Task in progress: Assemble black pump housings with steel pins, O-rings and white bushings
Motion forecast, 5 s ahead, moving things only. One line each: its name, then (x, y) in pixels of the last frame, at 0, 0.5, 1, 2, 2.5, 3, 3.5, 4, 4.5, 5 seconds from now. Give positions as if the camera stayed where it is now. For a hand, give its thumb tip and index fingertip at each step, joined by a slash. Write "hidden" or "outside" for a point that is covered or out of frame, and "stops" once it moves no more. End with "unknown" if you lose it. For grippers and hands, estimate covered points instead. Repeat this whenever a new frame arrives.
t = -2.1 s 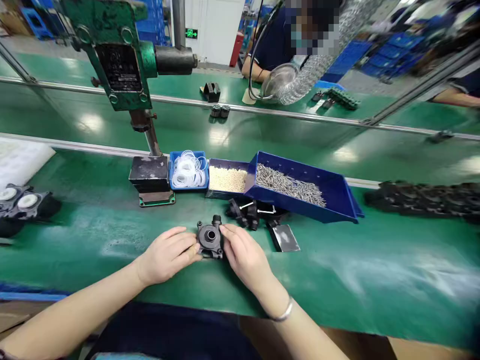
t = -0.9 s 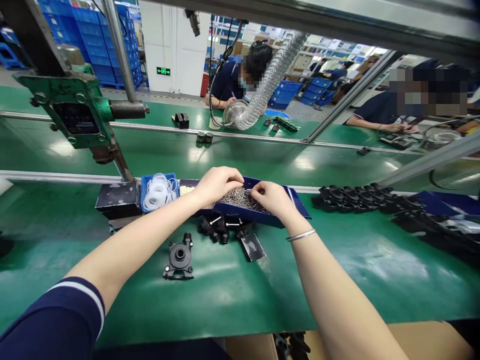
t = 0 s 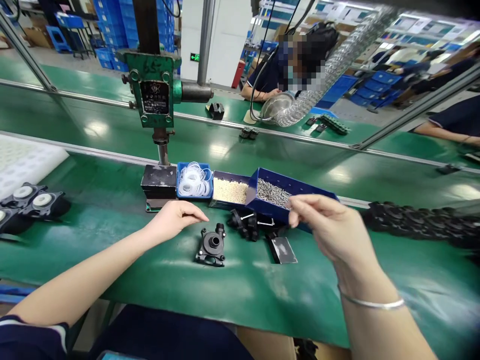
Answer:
black pump housing assembly: (212, 245) (212, 245) (212, 245) (233, 265) (415, 250) hidden hidden hidden hidden hidden
black pump base with white rotor: (47, 204) (47, 204) (47, 204) (47, 204) (47, 204) (47, 204) (47, 204) (59, 217) (169, 250) (173, 250)
black pump cover with shaft: hidden hidden hidden hidden hidden hidden (236, 220) (215, 239) (205, 227) (178, 230)
left hand: (201, 219)/(207, 221) (207, 230)/(218, 225) (216, 227)/(210, 226) (207, 274)/(218, 249) unknown
right hand: (290, 204)/(287, 202) (237, 248)/(235, 250) (228, 260)/(225, 260) (229, 276)/(247, 254) (400, 246)/(438, 254) (384, 247)/(403, 249) (239, 232)/(228, 221) (215, 249)/(212, 242) (212, 221)/(207, 216) (179, 227)/(180, 221)

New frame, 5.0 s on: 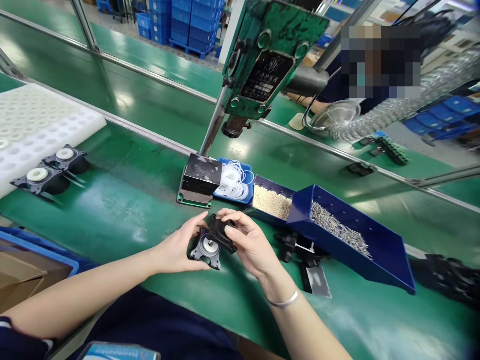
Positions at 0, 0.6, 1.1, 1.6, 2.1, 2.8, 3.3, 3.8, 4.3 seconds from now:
black pump base with white rotor: (207, 250) (201, 248) (199, 250) (203, 223) (204, 168) (204, 160) (245, 250) (260, 257) (260, 257)
black pump cover with shaft: (222, 232) (214, 247) (213, 245) (210, 209) (211, 154) (210, 149) (248, 240) (265, 249) (265, 249)
press lever with red knob: (345, 32) (345, 32) (345, 32) (345, 32) (370, 115) (379, 115) hidden hidden hidden
left hand: (210, 270)/(203, 214) (210, 272)/(209, 216) (209, 274)/(210, 221) (207, 241)/(209, 196) (213, 179)/(210, 148) (213, 171)/(204, 140) (244, 261)/(245, 233) (334, 205)/(323, 203) (318, 199)/(316, 206)
right hand: (225, 230)/(224, 223) (211, 251)/(214, 239) (211, 250)/(219, 243) (291, 165)/(303, 143) unknown

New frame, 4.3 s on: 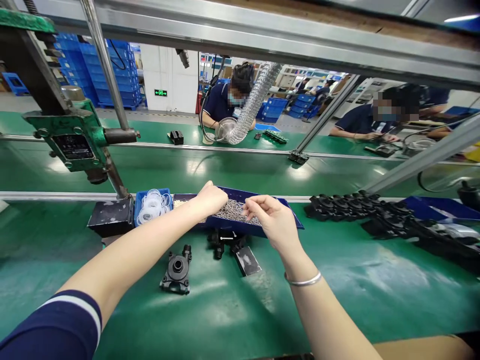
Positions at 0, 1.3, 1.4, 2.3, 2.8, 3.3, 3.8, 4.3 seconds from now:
left hand: (217, 204)/(217, 210) (172, 266)/(172, 262) (172, 268)/(174, 262) (174, 271)/(176, 262) (214, 214)/(214, 216) (225, 212)/(223, 215) (213, 205)/(212, 205) (165, 278)/(165, 278)
right hand: (247, 201)/(246, 205) (192, 285)/(193, 286) (193, 284)/(194, 285) (194, 299)/(186, 294) (240, 214)/(240, 212) (241, 207)/(241, 208) (226, 228)/(229, 220) (193, 259)/(194, 261)

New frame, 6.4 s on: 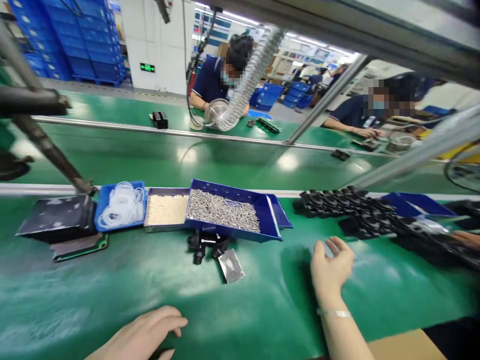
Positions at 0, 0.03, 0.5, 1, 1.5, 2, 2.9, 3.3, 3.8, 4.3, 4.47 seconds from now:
black pump base with white rotor: hidden hidden outside outside (28, 358) (51, 339) (51, 330) (49, 332) (50, 333) (47, 349) (51, 342)
black pump cover with shaft: (199, 245) (199, 245) (183, 259) (163, 276) (132, 281) (116, 266) (65, 312) (72, 315) (87, 312) (83, 318) (84, 311)
left hand: (168, 347)/(189, 324) (167, 346)/(189, 324) (102, 342)/(119, 295) outside outside/(81, 288) outside/(96, 289) (84, 353)/(92, 272) (86, 351)/(92, 274) (81, 350)/(93, 275) outside/(97, 290) outside/(102, 293)
right hand: (316, 241)/(333, 237) (306, 245)/(320, 240) (192, 260)/(188, 246) (162, 289)/(161, 274) (133, 266)/(137, 268) (115, 254)/(127, 250) (78, 315)/(65, 306) (82, 321)/(72, 309) (90, 320)/(86, 307) (87, 319)/(87, 295) (86, 320)/(91, 281)

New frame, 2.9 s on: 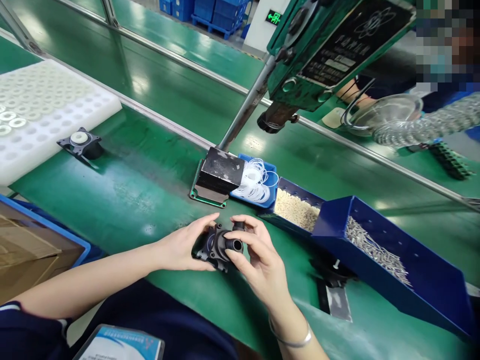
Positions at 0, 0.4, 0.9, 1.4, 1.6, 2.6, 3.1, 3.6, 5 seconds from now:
black pump base with white rotor: (210, 247) (207, 246) (207, 248) (205, 256) (206, 252) (230, 163) (234, 179) (265, 263) (265, 264)
black pump cover with shaft: (227, 243) (223, 246) (225, 248) (223, 250) (223, 245) (239, 153) (245, 169) (272, 253) (275, 258)
press lever with red knob: hidden hidden hidden hidden hidden (473, 140) hidden outside outside
left hand: (216, 274)/(216, 215) (217, 274)/(219, 217) (218, 272)/(221, 220) (211, 277)/(224, 234) (212, 279)/(223, 237) (235, 177)/(236, 140) (237, 204)/(233, 159) (258, 275)/(265, 239) (291, 239)/(278, 235)
right hand: (228, 249)/(226, 238) (222, 253)/(221, 240) (221, 254)/(219, 242) (218, 251)/(221, 234) (218, 252)/(229, 226) (404, 295)/(398, 321) unknown

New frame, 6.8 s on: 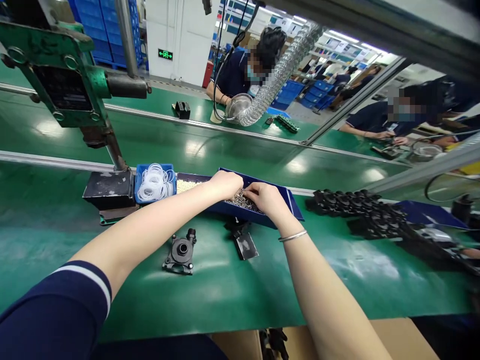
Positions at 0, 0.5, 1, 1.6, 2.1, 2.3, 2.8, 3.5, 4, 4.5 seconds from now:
left hand: (231, 198)/(232, 198) (244, 179)/(242, 180) (164, 229)/(162, 233) (161, 248)/(165, 245) (171, 265)/(173, 261) (168, 269)/(174, 263) (176, 279)/(178, 237) (180, 276)/(180, 232) stops
right hand: (244, 193)/(244, 195) (250, 187)/(249, 188) (219, 227)/(212, 223) (200, 244)/(186, 233) (202, 242)/(194, 231) (207, 251)/(195, 242) (203, 256)/(194, 239) (212, 255)/(205, 236) (208, 276)/(198, 261) (212, 257)/(202, 236)

